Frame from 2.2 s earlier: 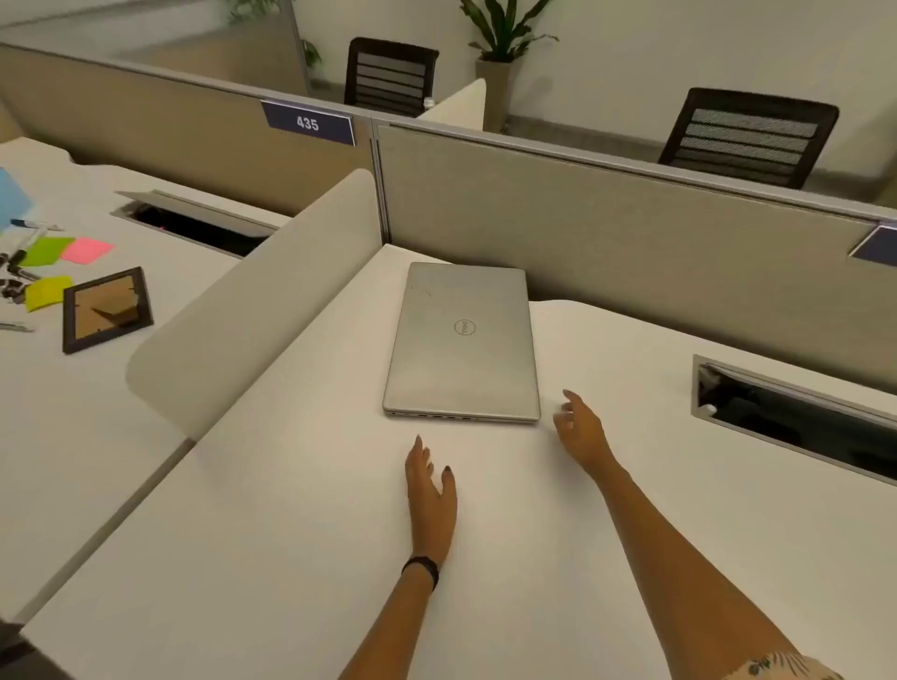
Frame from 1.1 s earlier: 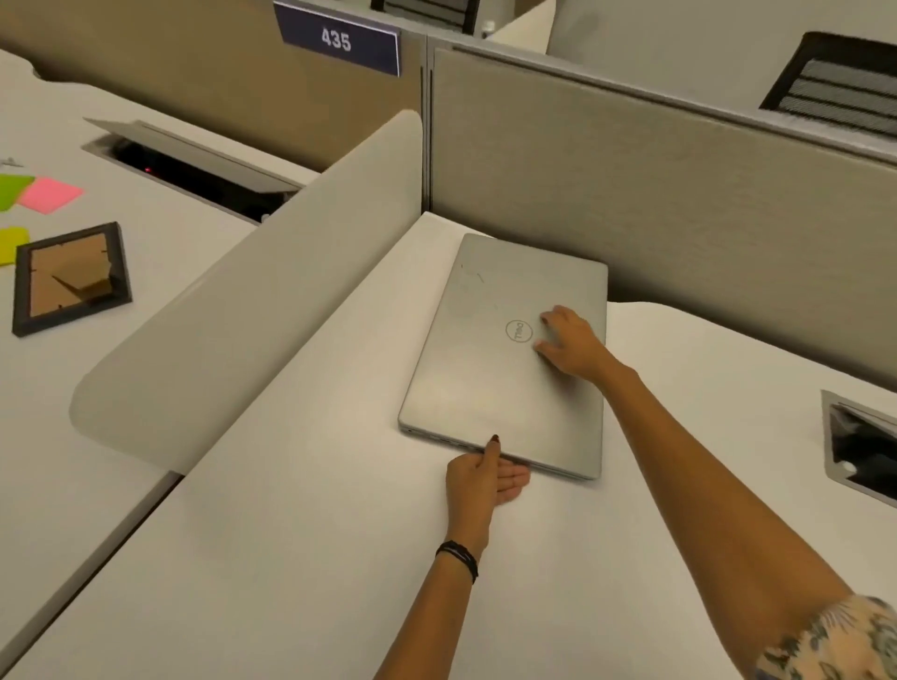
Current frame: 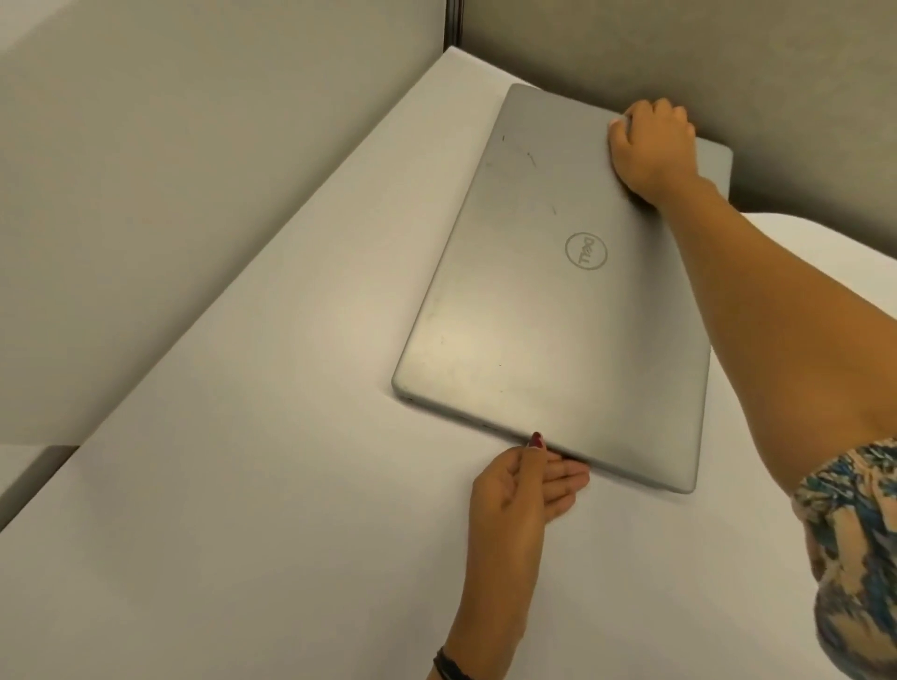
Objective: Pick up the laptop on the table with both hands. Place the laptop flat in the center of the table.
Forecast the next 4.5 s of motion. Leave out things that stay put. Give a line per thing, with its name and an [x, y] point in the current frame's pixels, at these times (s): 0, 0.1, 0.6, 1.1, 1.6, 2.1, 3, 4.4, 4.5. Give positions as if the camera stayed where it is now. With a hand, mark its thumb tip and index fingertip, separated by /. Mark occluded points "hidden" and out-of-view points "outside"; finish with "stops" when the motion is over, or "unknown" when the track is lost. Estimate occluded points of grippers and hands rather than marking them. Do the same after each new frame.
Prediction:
silver Dell laptop: [583, 259] [583, 263] [568, 304] [563, 345] [603, 341] [774, 485] outside outside outside
left hand: [536, 439]/[575, 454] [538, 441]/[574, 455] [521, 456]/[494, 421] [425, 468]/[436, 454] [421, 516]/[436, 485] [320, 678]/[364, 672] outside outside outside
right hand: [622, 115]/[636, 117] [624, 113]/[641, 119] [648, 155]/[669, 175] [728, 219]/[733, 253] outside outside outside outside outside

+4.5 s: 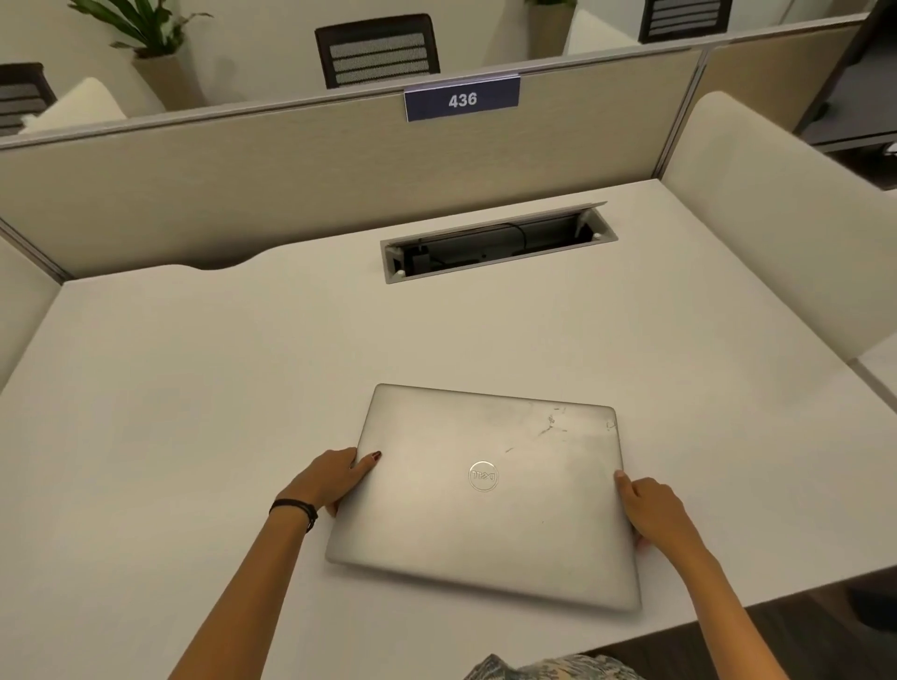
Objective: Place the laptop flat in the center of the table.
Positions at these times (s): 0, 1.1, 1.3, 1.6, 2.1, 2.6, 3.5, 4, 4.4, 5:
silver Dell laptop: [482, 480] [483, 483] [484, 484] [483, 484] [485, 484] [484, 485] [479, 466] [482, 466] [468, 482] [430, 437]
left hand: [379, 451]/[349, 480] [392, 437]/[363, 403] [410, 448]/[390, 416] [385, 486]/[366, 459] [384, 485]/[366, 461] [352, 503]/[357, 477] [340, 480]/[351, 477] [351, 444]/[348, 473] [346, 439]/[330, 482] [319, 428]/[302, 465]
right hand: [617, 470]/[629, 521] [616, 466]/[624, 430] [600, 465]/[603, 430] [599, 468]/[596, 432] [611, 481]/[612, 448] [621, 536]/[627, 504] [621, 468]/[614, 457] [607, 433]/[608, 456] [599, 434]/[608, 471] [540, 378]/[553, 405]

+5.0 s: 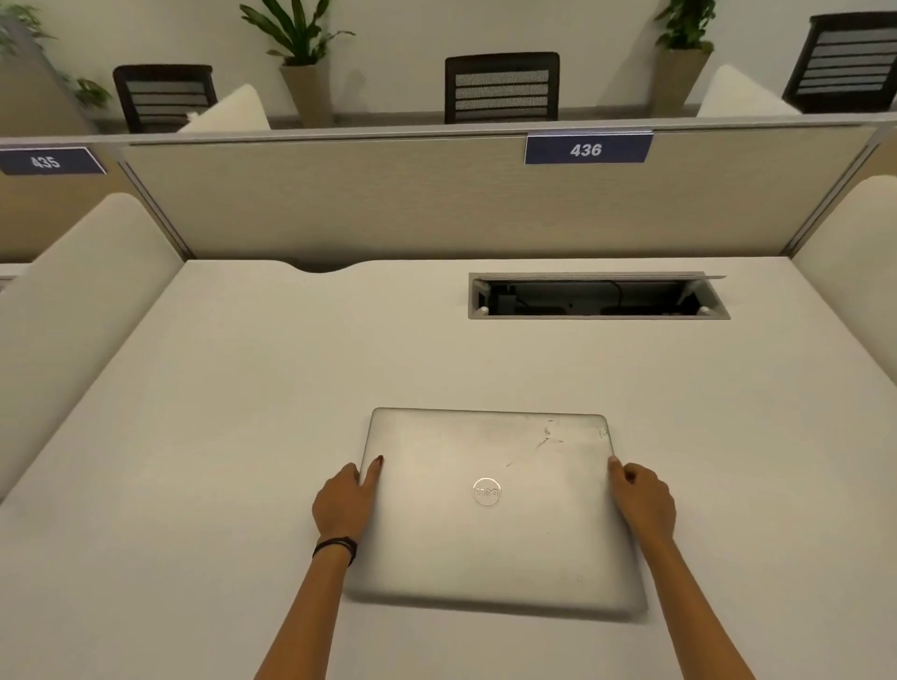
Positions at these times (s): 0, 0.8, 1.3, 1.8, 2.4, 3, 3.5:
silver Dell laptop: [486, 496] [491, 468] [491, 468] [489, 478] [485, 487] stops
left hand: [377, 458]/[354, 494] [385, 437]/[361, 466] [374, 454]/[360, 492] [362, 505]/[350, 542] [355, 519]/[340, 558] [350, 520]/[335, 558] [347, 526]/[338, 565]
right hand: [617, 461]/[628, 496] [614, 420]/[614, 449] [625, 452]/[626, 490] [642, 505]/[638, 541] [642, 519]/[635, 549] [643, 534]/[634, 564] [647, 535]/[640, 569]

